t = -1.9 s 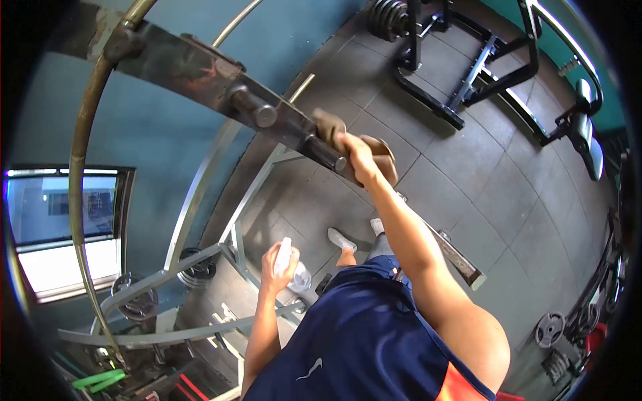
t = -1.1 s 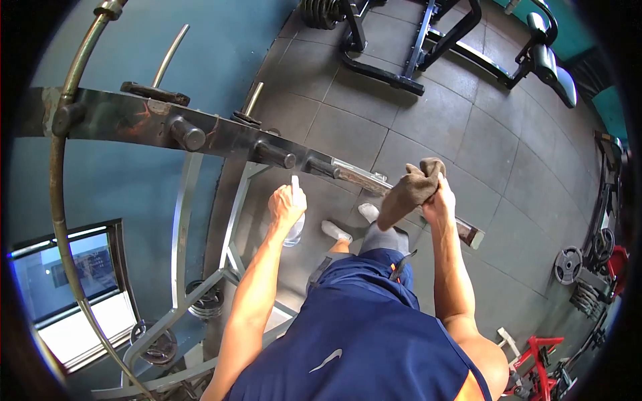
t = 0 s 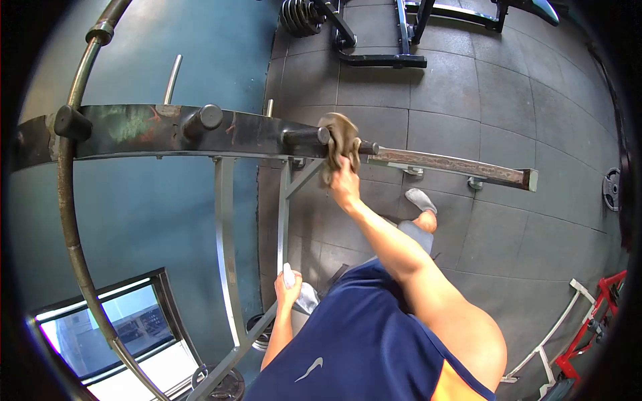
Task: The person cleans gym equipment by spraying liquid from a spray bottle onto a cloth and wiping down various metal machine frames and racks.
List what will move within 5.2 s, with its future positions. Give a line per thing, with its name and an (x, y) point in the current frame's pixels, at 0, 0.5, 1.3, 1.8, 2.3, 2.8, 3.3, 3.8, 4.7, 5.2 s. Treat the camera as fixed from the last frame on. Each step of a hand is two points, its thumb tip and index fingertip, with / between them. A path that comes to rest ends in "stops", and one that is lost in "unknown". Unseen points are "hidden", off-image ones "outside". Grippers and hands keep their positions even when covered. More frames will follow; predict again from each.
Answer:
brown cloth: (340, 142) (334, 172) (369, 139) (336, 177) (165, 178) (25, 162) hidden hidden hidden hidden
clear spray bottle: (301, 292) (305, 292) (308, 298) (318, 299) (341, 304) (350, 304) (335, 297) (324, 302) (320, 299) (327, 307)
left hand: (298, 276)/(297, 275) (302, 276)/(300, 276) (308, 280)/(305, 280) (309, 281)/(307, 282) (320, 294)/(317, 298) (325, 301)/(327, 305) (319, 294)/(320, 296) (311, 295)/(310, 296) (304, 285)/(304, 284) (310, 292)/(310, 292)
right hand: (337, 162)/(338, 149) (332, 190)/(330, 176) (361, 160)/(361, 156) (346, 158)/(342, 157) (154, 150)/(151, 136) unknown

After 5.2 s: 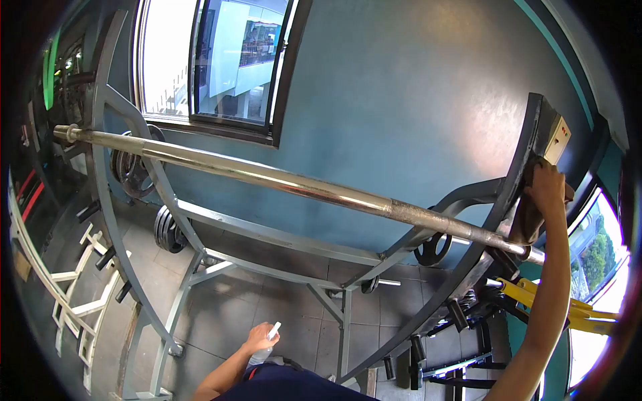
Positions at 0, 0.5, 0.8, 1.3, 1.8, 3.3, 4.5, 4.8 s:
brown cloth: (537, 206) (542, 202) (512, 253) (363, 346) (385, 358) outside outside outside
clear spray bottle: (262, 350) (269, 352) (283, 347) (333, 347) (329, 366) outside outside outside
left hand: (279, 337)/(276, 336) (286, 340)/(282, 338) (303, 336)/(300, 333) (348, 333)/(350, 329) (347, 360)/(345, 354) outside outside outside
right hand: (534, 184)/(540, 171) (561, 192)/(571, 186) (516, 275)/(526, 261) (373, 348)/(384, 330) (407, 345)/(410, 333) outside outside outside

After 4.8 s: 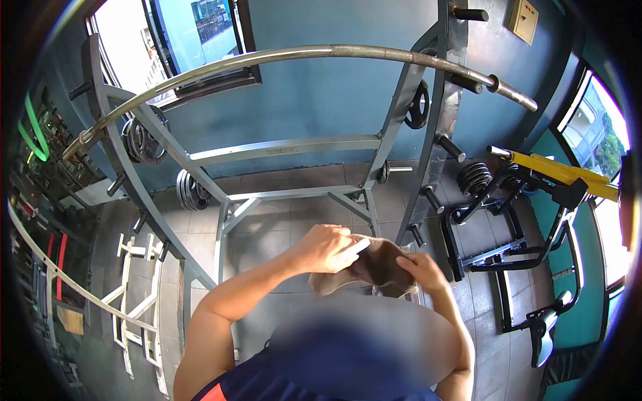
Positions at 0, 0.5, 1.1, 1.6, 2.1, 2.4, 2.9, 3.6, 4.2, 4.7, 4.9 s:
brown cloth: (371, 268) (368, 254) (412, 299) (463, 267) (465, 239) (426, 250) (424, 238) (439, 180) (332, 154) (104, 15) (80, 31)
clear spray bottle: (336, 261) (357, 296) (378, 280) (438, 242) (429, 240) (387, 264) (387, 250) (305, 324) (251, 327) (142, 283) (107, 260)
left hand: (354, 258)/(359, 245) (374, 298)/(376, 285) (390, 289)/(399, 282) (455, 243)/(461, 233) (435, 245)/(434, 241) (400, 266)/(401, 260) (392, 248)/(395, 227) (308, 312)/(305, 306) (239, 314)/(238, 312) (134, 275)/(135, 275) (102, 253)/(105, 255)
right hand: (397, 260)/(396, 267) (387, 243)/(384, 244) (417, 291)/(425, 284) (482, 259)/(486, 256) (460, 268)/(463, 262) (426, 279)/(428, 274) (409, 252)/(420, 231) (442, 192)/(441, 182) (365, 148)/(350, 133) (95, 32)/(103, 14) (73, 52)/(72, 38)

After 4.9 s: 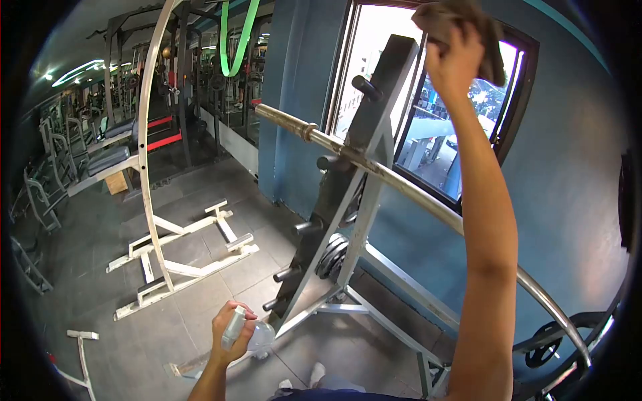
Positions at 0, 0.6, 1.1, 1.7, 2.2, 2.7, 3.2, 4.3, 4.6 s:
brown cloth: (463, 38) (404, 37) (402, 46) (386, 78) (364, 116) (313, 198) (331, 198) (373, 242) (336, 200)
clear spray bottle: (253, 334) (309, 82) (331, 88) (217, 170) (192, 296) (187, 341) (188, 345) (292, 273) (263, 301)
left hand: (253, 322)/(252, 320) (342, 62)/(341, 58) (365, 69)/(366, 66) (238, 154)/(231, 159) (197, 289)/(198, 286) (187, 329)/(188, 330) (188, 331)/(189, 333) (306, 259)/(299, 262) (273, 290)/(269, 290)
right hand: (429, 45)/(444, 27) (400, 26)/(405, 36) (390, 41)/(398, 39) (364, 69)/(362, 70) (348, 129)/(347, 123) (313, 216)/(301, 194) (326, 215)/(321, 200) (361, 248)/(368, 236) (322, 222)/(321, 199)

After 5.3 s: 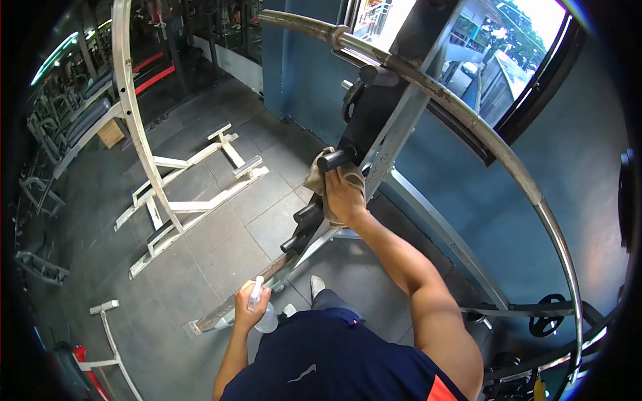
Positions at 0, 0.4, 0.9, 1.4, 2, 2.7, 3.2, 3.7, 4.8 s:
brown cloth: (333, 180) (360, 126) (314, 205) (362, 237) (322, 210) (371, 248) (309, 228) (310, 226) (314, 255)
clear spray bottle: (263, 311) (249, 322) (248, 320) (238, 317) (245, 333) (289, 270) (285, 285) (244, 346) (244, 348)
left hand: (265, 290)/(263, 292) (249, 302)/(247, 304) (249, 301)/(248, 302) (241, 302)/(241, 303) (243, 315)/(242, 316) (302, 252)/(297, 251) (291, 273)/(288, 272) (241, 333)/(241, 335) (240, 336)/(240, 339)
right hand: (334, 193)/(329, 171) (349, 139)/(348, 121) (316, 193)/(314, 174) (372, 226)/(366, 222) (310, 222)/(308, 207) (404, 238)/(393, 233) (312, 241)/(302, 227) (319, 243)/(307, 231) (326, 256)/(333, 245)

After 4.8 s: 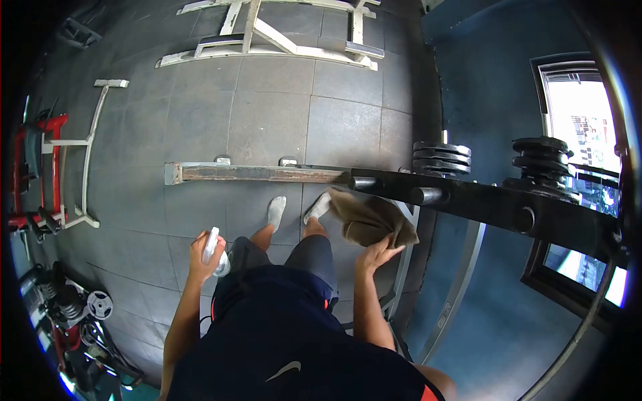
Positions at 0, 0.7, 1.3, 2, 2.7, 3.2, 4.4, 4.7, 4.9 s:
brown cloth: (373, 220) (365, 248) (360, 156) (393, 201) (527, 258) (569, 253) hidden (606, 245) (608, 238)
clear spray bottle: (218, 258) (329, 202) (249, 240) (225, 252) (235, 233) (239, 232) (304, 218) (298, 224) (332, 244)
left hand: (223, 242)/(220, 242) (346, 191)/(345, 186) (261, 230)/(258, 230) (229, 236)/(227, 237) (248, 217)/(246, 214) (257, 213)/(253, 210) (329, 212)/(324, 193) (313, 212)/(310, 197) (350, 223)/(337, 225)
right hand: (384, 235)/(399, 229) (379, 251)/(379, 245) (350, 159)/(356, 149) (373, 218)/(380, 199) (522, 267)/(524, 252) (570, 268)/(570, 236) unknown

